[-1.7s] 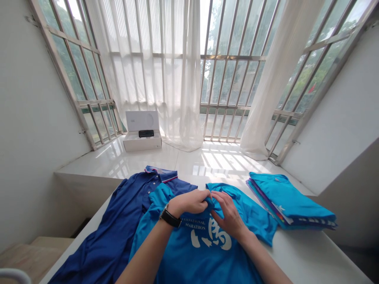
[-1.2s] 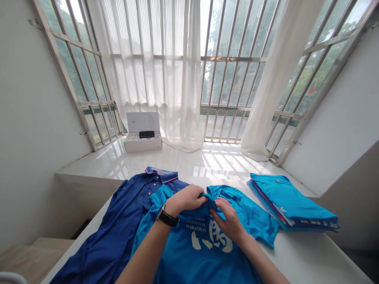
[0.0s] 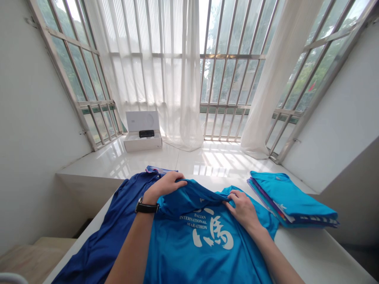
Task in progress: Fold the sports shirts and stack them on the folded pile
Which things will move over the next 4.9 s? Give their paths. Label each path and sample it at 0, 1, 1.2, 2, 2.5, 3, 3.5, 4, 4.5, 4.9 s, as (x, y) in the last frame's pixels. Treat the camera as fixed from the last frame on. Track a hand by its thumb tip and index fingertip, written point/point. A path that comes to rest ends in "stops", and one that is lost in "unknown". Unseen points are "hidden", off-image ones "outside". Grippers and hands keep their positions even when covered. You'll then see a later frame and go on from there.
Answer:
left hand: (187, 182)/(184, 187) (173, 175)/(173, 176) (170, 169)/(171, 170) (168, 191)/(166, 190) (172, 188)/(168, 190) (171, 186)/(169, 188) (174, 189)/(172, 191) (177, 179)/(176, 166) (165, 186)/(163, 179) (149, 189)/(145, 192)
right hand: (226, 200)/(228, 201) (230, 191)/(233, 200) (225, 195)/(233, 205) (223, 209)/(228, 212) (233, 194)/(231, 195) (231, 194)/(231, 194) (240, 193)/(239, 195) (230, 192)/(233, 180) (214, 209)/(217, 194) unknown

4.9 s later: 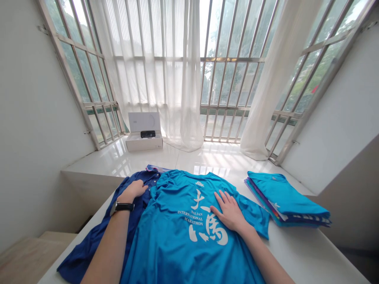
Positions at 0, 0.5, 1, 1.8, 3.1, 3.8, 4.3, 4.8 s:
left hand: (149, 187)/(145, 190) (155, 184)/(153, 183) (162, 183)/(159, 185) (162, 190)/(160, 184) (154, 185)/(148, 183) (145, 170)/(142, 169) (138, 173)/(133, 172) (150, 184)/(144, 181)

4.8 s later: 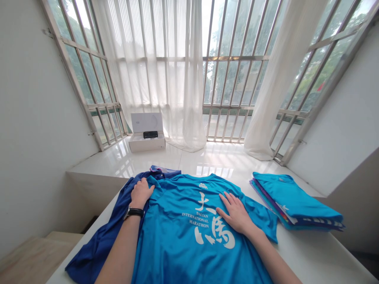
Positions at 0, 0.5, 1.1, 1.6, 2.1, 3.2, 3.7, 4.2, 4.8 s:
left hand: (154, 185)/(148, 182) (152, 179)/(152, 179) (146, 175)/(142, 173) (161, 178)/(163, 174) (177, 194)/(174, 183) (177, 193)/(175, 183) (178, 191)/(176, 182) (224, 184)/(224, 183) (226, 185)/(223, 176)

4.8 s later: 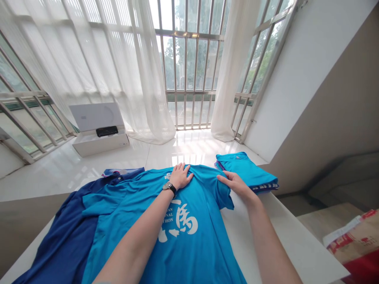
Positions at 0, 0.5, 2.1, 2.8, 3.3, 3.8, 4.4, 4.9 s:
left hand: (193, 174)/(190, 165) (206, 187)/(202, 175) (195, 182)/(197, 177) (193, 173)/(193, 179) (194, 171)/(194, 175) (191, 172)/(190, 179) (190, 177)/(190, 181) (190, 173)/(188, 181)
right hand: (217, 178)/(220, 183) (220, 167)/(221, 166) (207, 171)/(202, 171) (202, 173)/(202, 174) (204, 177)/(199, 173) (206, 168)/(205, 170) (209, 164)/(206, 167) (208, 165)/(206, 168)

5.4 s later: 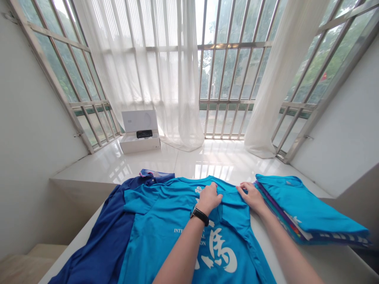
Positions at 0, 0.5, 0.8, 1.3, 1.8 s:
turquoise marathon T-shirt: (194, 234) (194, 236) (194, 238) (188, 250) (187, 267)
left hand: (220, 195)/(217, 188) (220, 195)/(221, 189) (217, 190)/(218, 186) (228, 196)/(223, 187) (245, 199)/(236, 195)
right hand: (237, 187)/(239, 191) (238, 186)/(239, 188) (244, 186)/(242, 187) outside/(272, 280) outside

